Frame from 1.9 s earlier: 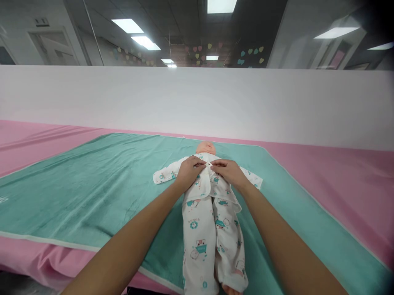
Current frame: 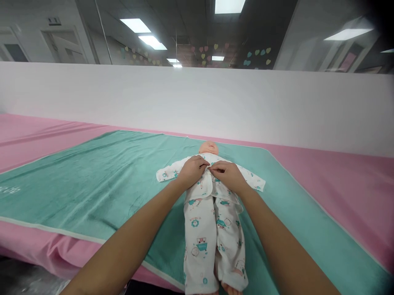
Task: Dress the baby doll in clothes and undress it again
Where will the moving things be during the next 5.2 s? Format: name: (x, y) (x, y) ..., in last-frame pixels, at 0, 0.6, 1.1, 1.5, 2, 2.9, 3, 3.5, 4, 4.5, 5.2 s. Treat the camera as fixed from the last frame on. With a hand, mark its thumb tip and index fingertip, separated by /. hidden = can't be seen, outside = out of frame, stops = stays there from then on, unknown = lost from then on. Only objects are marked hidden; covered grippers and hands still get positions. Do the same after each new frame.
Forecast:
left hand: (204, 164)/(211, 166) (206, 168)/(208, 163) (206, 168)/(207, 161) (208, 163)/(208, 165) (212, 175)/(213, 175) (214, 177)/(210, 178) (214, 176)/(211, 178) (212, 175)/(210, 174) (211, 173)/(210, 170) (211, 173)/(210, 171) (211, 180)/(214, 174)
right hand: (213, 170)/(208, 171) (213, 172)/(208, 174) (213, 171)/(210, 171) (214, 165)/(218, 165) (214, 176)/(224, 180) (217, 177)/(216, 177) (216, 177)/(216, 176) (213, 182)/(211, 177) (216, 177)/(215, 174) (214, 180)/(211, 175) (211, 189)/(208, 168)

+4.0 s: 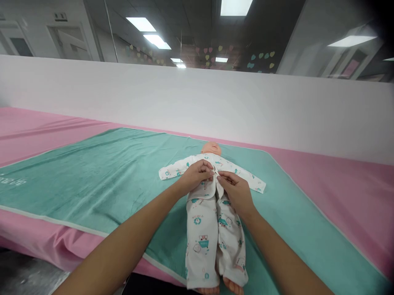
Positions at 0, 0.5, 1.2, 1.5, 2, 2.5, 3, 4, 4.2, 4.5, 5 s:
left hand: (214, 172)/(213, 169) (215, 172)/(213, 171) (213, 179)/(217, 174) (209, 180)/(218, 173) (212, 176)/(215, 170) (214, 176)/(216, 172) (212, 176)/(213, 176) (214, 175)/(212, 173) (213, 176)/(213, 177) stops
right hand: (219, 177)/(217, 174) (217, 179)/(214, 175) (213, 188)/(211, 168) (214, 186)/(211, 168) (216, 177)/(215, 176) (217, 179)/(216, 178) stops

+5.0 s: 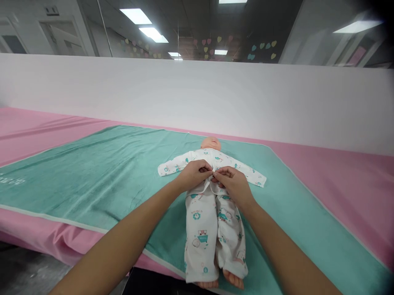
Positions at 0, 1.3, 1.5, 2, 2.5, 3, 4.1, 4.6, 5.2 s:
left hand: (212, 173)/(212, 174) (214, 171)/(216, 172) (214, 171)/(216, 171) (213, 173)/(217, 173) (212, 174)/(216, 175) (211, 175)/(213, 176) (179, 166)/(180, 156) (162, 161)/(160, 158) (154, 162)/(155, 159)
right hand: (215, 172)/(216, 174) (221, 175)/(218, 172) (218, 173)/(218, 172) (215, 171)/(220, 172) (215, 174)/(219, 176) (214, 172)/(218, 175) (257, 174)/(262, 176) (267, 168)/(270, 175) (275, 168)/(276, 175)

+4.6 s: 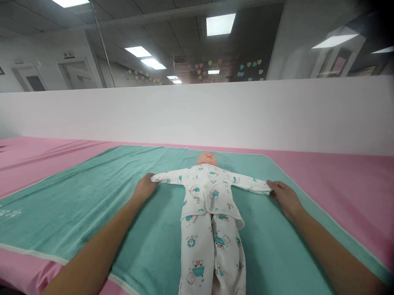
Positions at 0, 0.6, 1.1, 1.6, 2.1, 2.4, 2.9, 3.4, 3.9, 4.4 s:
left hand: (158, 181)/(157, 178) (150, 183)/(151, 179) (198, 211)/(204, 205) (203, 216)/(204, 213) (199, 209)/(203, 211) (201, 215)/(206, 214) (191, 191)/(197, 183) (193, 192)/(191, 178) outside/(201, 277) outside
right hand: (266, 182)/(270, 189) (274, 181)/(278, 188) (222, 214)/(227, 207) (232, 211)/(228, 212) (224, 220)/(224, 223) (227, 219)/(223, 220) (232, 207)/(227, 209) (229, 201)/(229, 184) outside/(224, 264) outside

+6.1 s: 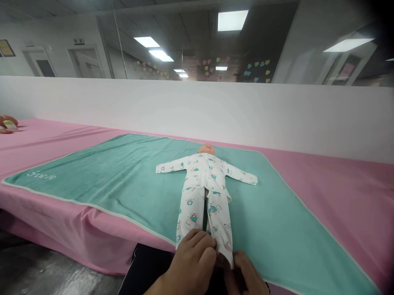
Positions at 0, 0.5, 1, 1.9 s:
left hand: (215, 253)/(215, 265) (207, 259)/(212, 264) (193, 244)/(202, 236) (184, 248)/(193, 247)

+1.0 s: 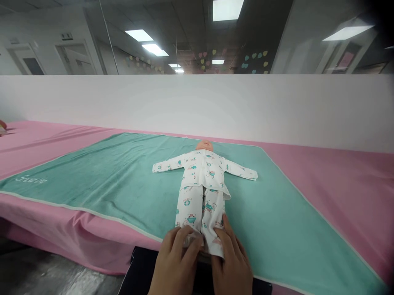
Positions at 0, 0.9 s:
left hand: (192, 246)/(201, 237) (182, 251)/(192, 250)

